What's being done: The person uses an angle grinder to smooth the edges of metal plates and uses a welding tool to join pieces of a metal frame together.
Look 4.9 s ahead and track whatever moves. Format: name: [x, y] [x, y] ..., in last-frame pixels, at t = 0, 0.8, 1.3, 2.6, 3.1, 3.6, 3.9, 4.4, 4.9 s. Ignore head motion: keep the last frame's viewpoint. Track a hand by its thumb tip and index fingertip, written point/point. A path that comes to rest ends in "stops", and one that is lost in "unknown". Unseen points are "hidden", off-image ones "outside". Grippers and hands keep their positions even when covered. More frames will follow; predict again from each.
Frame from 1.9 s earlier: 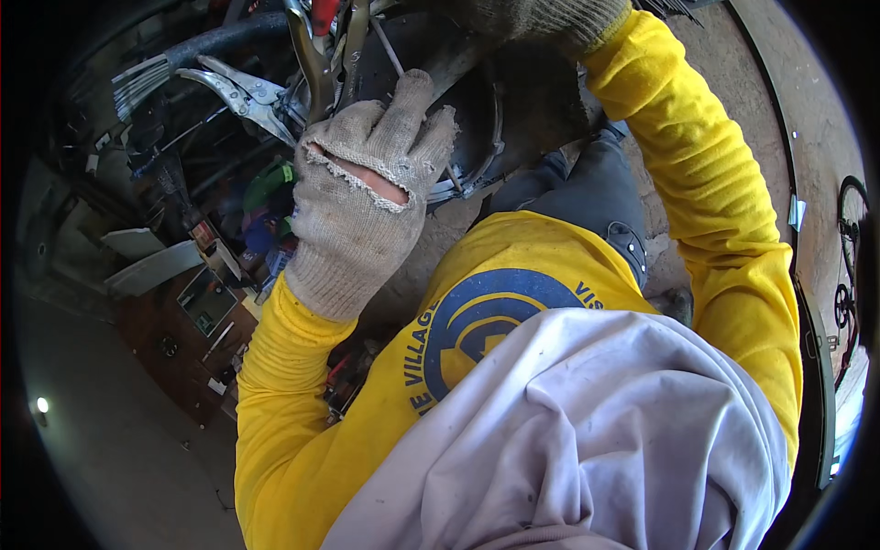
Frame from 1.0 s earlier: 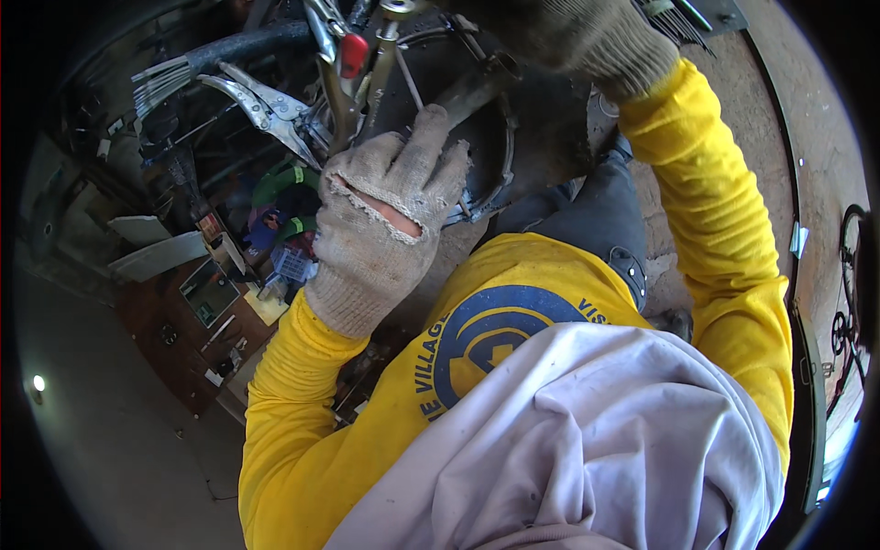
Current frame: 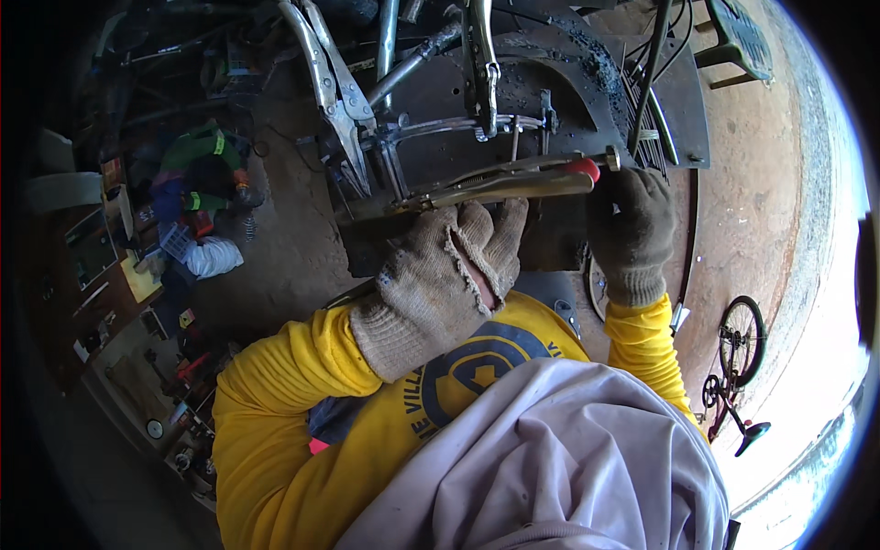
orange angle grinder: hidden [598, 212] [598, 212] [598, 212] [575, 148] [600, 199] [696, 292] [731, 374] [727, 359]
left hand: [488, 263]/[504, 222] [482, 246]/[551, 215] [493, 245]/[548, 228] [567, 179]/[563, 167] [590, 277]/[614, 267] [573, 326]/[582, 305] [647, 309]/[655, 278] [710, 382]/[725, 332] [703, 372]/[720, 327]
right hand: [594, 185]/[597, 169] [501, 251]/[499, 228] [489, 231]/[489, 204] [623, 288]/[623, 276] [566, 216]/[582, 200] [586, 259]/[593, 248] [631, 316]/[646, 307] [639, 402]/[645, 343] [627, 367]/[639, 331]

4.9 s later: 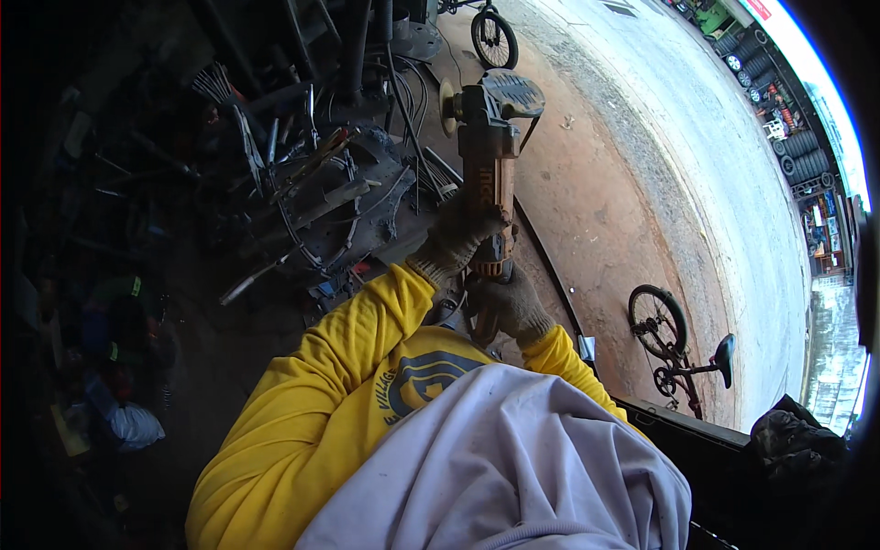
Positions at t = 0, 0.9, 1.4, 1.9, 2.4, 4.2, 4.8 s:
orange angle grinder: [488, 179] [483, 203] [496, 187] [487, 198] [476, 200] stops
left hand: [505, 219]/[501, 198] [506, 249]/[510, 215] [388, 199]/[383, 192] [396, 205]/[398, 186] [405, 193]/[399, 186] stops
right hand: [472, 286]/[469, 266] [484, 201]/[502, 174] [485, 193]/[485, 171] [471, 217]/[472, 189] [457, 217]/[457, 190] [449, 214]/[452, 188] [454, 220]/[458, 188]

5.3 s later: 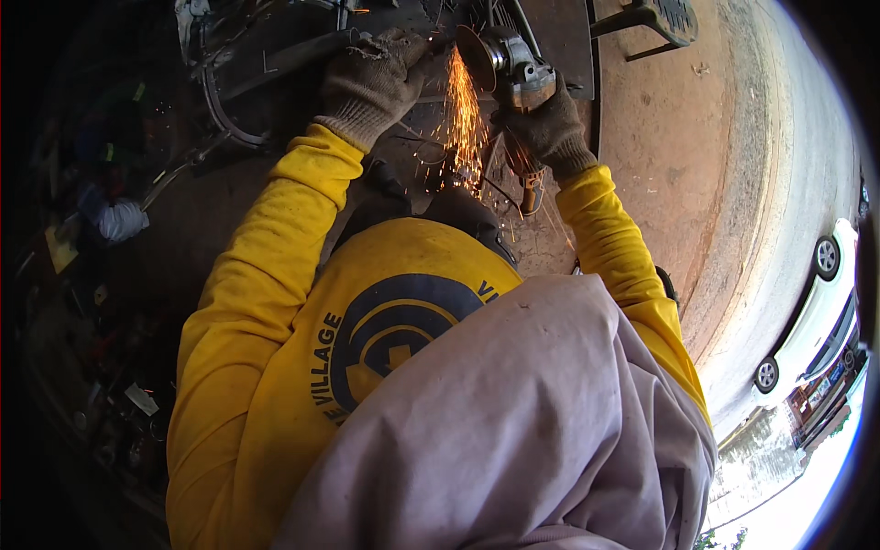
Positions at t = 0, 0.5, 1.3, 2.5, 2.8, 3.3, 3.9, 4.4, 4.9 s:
orange angle grinder: [523, 107] [524, 106] [522, 110] [524, 106] [523, 109] [524, 102] [544, 122] [599, 127] [578, 127]
short bent metal rod: [443, 41] [443, 41] [443, 41] [444, 39] [443, 40] [443, 41] [452, 47] [509, 66] hidden
left hand: [428, 60]/[425, 41] [432, 56]/[427, 43] [433, 58]/[428, 45] [430, 60]/[431, 44] [433, 60]/[427, 48] [435, 61]/[425, 46] [432, 63]/[424, 52] [461, 89]/[472, 82] [524, 202]/[538, 164]
right hand: [492, 117]/[521, 75] [490, 116]/[517, 71] [489, 117]/[521, 75] [490, 115]/[515, 76] [492, 113]/[526, 71] [493, 114]/[521, 68] [521, 115]/[535, 92] [585, 102]/[590, 81] [590, 116]/[594, 86]

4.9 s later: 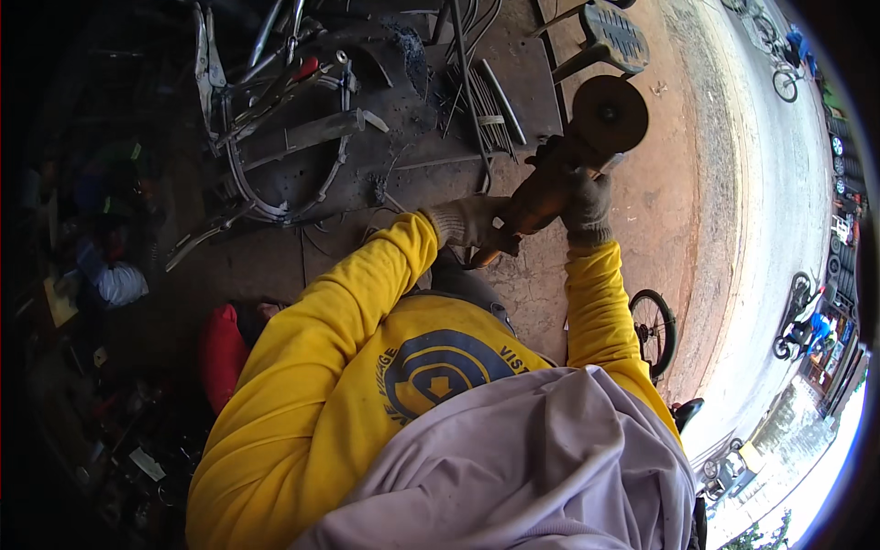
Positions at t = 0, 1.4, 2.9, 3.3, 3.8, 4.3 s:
orange angle grinder: [557, 179] [435, 218] [416, 194] stops
left hand: [518, 250]/[525, 215] [393, 247]/[382, 228] [390, 229]/[414, 206] [405, 152]/[406, 113] [320, 160]/[347, 146] [310, 170]/[339, 157]
right hand: [565, 165]/[565, 136] [415, 164]/[433, 135] [449, 239]/[452, 210] [398, 221]/[396, 204] [354, 178]/[358, 168] [316, 190]/[326, 168]

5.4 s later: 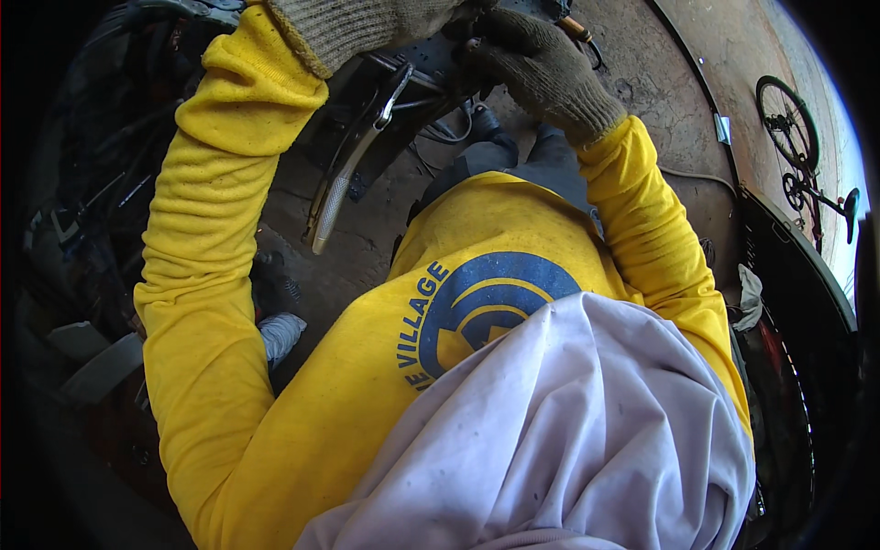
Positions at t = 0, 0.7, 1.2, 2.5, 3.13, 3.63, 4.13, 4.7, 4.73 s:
left hand: outside [467, 16]/[474, 4] [435, 21]/[475, 3] [463, 10]/outside [468, 12]/outside [476, 17]/outside [464, 25]/outside [459, 35]/[476, 15] [457, 33]/[473, 11]
right hand: [474, 47]/[454, 24] [467, 56]/[456, 38] [453, 65]/[444, 43] [486, 86]/[480, 67] [460, 69]/[459, 60] [603, 105]/[589, 94] [582, 130]/[573, 121] stops

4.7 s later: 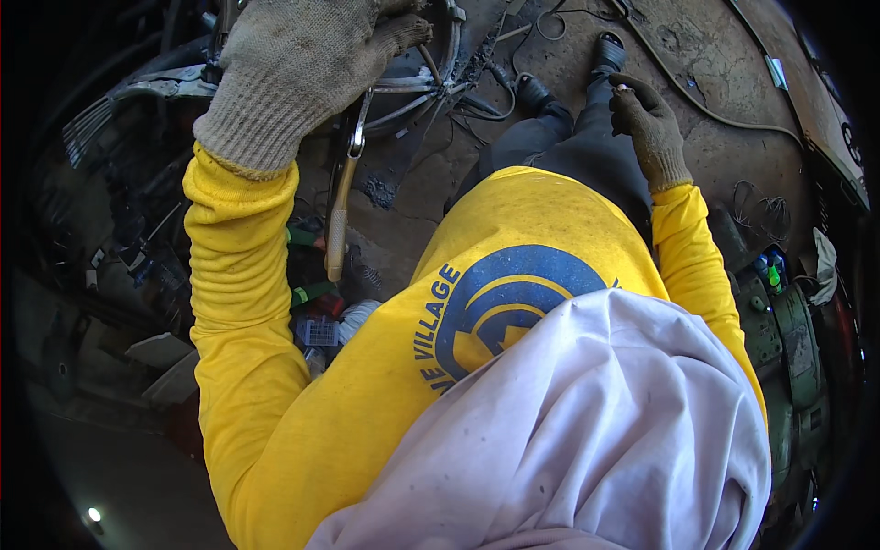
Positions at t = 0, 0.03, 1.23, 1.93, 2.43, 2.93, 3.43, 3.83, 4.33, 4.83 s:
orange angle grinder: outside outside outside outside outside outside hidden [759, 187] [674, 88] [628, 102]
short bent metal rod: [429, 62] [430, 61] [264, 119] [559, 129] [607, 159] [597, 114] hidden hidden hidden hidden
left hand: [414, 29]/[420, 2] [412, 27]/outside [237, 145]/[257, 128] [536, 215]/[520, 181] [605, 205]/[602, 173] [627, 147]/[618, 135] unknown
right hand: [620, 88]/[610, 79] [619, 88]/[610, 79] [616, 33]/[602, 26] outside outside [637, 28]/[641, 25] [746, 90]/[758, 57] [777, 220]/[745, 141] [777, 179]/[752, 110] [788, 182]/[761, 115]

